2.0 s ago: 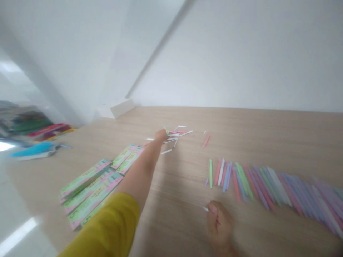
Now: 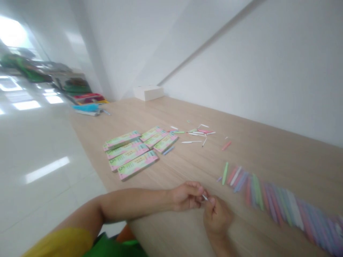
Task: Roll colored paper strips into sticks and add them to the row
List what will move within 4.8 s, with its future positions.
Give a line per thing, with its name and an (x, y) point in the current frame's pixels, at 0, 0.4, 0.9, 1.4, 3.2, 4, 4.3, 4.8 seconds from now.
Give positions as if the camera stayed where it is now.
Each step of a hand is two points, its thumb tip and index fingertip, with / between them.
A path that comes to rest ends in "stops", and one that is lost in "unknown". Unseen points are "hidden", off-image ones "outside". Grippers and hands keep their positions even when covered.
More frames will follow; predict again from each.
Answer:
thin white stick: (205, 198) (204, 199) (203, 198) (203, 196) (248, 213) (248, 212) (218, 208) (234, 207)
white pen-like tube: (190, 142) (190, 142) (190, 142) (190, 142) (190, 142) (201, 177) (198, 180) (189, 175)
left hand: (203, 190)/(203, 194) (200, 188)/(202, 195) (200, 188)/(201, 195) (200, 187)/(202, 192) (186, 141)/(184, 141) (200, 177)/(199, 176) (197, 178)/(197, 180) (191, 173)/(188, 174)
right hand: (213, 198)/(208, 205) (211, 199)/(206, 206) (210, 198)/(206, 205) (211, 195)/(207, 204) (265, 216)/(243, 205) (263, 215)/(244, 209) (226, 208)/(218, 208) (243, 207)/(226, 207)

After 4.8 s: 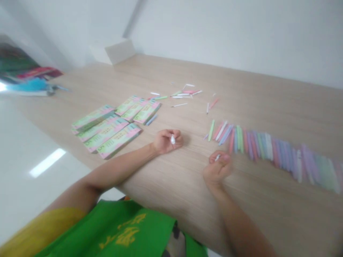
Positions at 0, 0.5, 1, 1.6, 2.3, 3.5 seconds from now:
thin white stick: (218, 158) (187, 158) (186, 157) (197, 166) hidden hidden
white pen-like tube: (173, 139) (175, 151) (176, 148) (188, 157) (187, 168) (180, 159)
left hand: (175, 136)/(173, 138) (175, 144)/(174, 146) (173, 142)/(175, 144) (187, 152)/(183, 159) (187, 167)/(195, 163) (186, 165)/(187, 126)
right hand: (226, 156)/(210, 160) (194, 154)/(192, 159) (191, 153)/(192, 159) (185, 157)/(194, 148) (197, 153)/(185, 167) (188, 159)/(179, 174)

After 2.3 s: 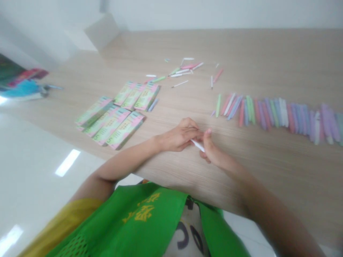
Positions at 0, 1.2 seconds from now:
white pen-like tube: (198, 146) (191, 138)
left hand: (198, 145)/(205, 140) (198, 143)/(193, 102)
right hand: (206, 130)/(195, 146) (198, 137)/(190, 154)

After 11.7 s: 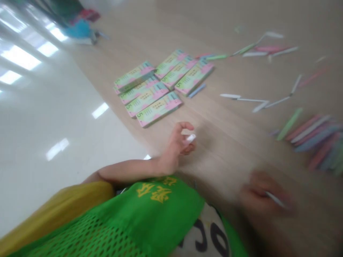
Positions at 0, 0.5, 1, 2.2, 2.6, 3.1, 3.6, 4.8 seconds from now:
thin white stick: hidden (276, 196) (271, 158) (230, 142) (228, 139) (229, 135) (226, 140) hidden
white pen-like tube: (190, 138) hidden hidden (220, 135) (222, 135) (224, 131) (225, 136) (242, 152)
left hand: (196, 144)/(199, 135) (200, 184)/(197, 187) (218, 106)/(219, 105) (219, 135)/(215, 140) (220, 134)/(217, 140) (225, 130)/(232, 134) (226, 141)/(256, 111) (246, 158)/(269, 135)

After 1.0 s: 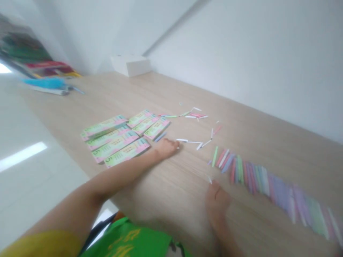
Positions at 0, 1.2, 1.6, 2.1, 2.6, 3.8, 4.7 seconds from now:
thin white stick: (211, 181) (186, 175) (185, 173) (185, 170) (184, 174) hidden hidden
white pen-like tube: hidden (179, 171) (180, 170) (181, 167) (181, 170) (192, 180) (209, 190)
left hand: (175, 148)/(176, 147) (178, 171)/(176, 175) (179, 170)/(177, 175) (181, 166)/(187, 168) (182, 174)/(193, 151) (194, 184)/(200, 166) (200, 186)/(198, 186)
right hand: (214, 182)/(209, 191) (192, 172)/(193, 180) (192, 172)/(194, 180) (190, 168)/(193, 175) (190, 171)/(190, 178) (202, 165)/(188, 181) unknown

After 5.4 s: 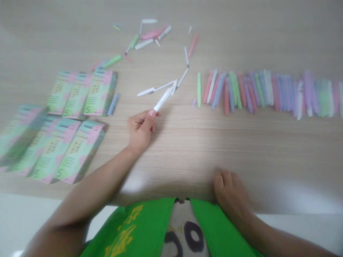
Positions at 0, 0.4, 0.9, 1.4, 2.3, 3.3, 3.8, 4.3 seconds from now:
thin white stick: hidden hidden hidden hidden hidden hidden (135, 158) (143, 147)
white pen-like tube: (163, 101) (162, 101) (163, 101) (156, 96) (177, 129) (177, 123) (180, 128) (186, 119)
left hand: (153, 111)/(159, 121) (153, 111)/(159, 121) (153, 112)/(160, 118) (146, 106)/(158, 114) (159, 135)/(171, 135) (158, 105)/(141, 92) (126, 140)/(117, 129) (138, 150)/(138, 151)
right hand: (222, 182)/(215, 179) (219, 153)/(220, 154) (212, 156)/(207, 153) (157, 58)/(155, 66) (166, 128)/(176, 137) (169, 124)/(171, 130) (175, 127)/(177, 135) (177, 119)/(178, 124)

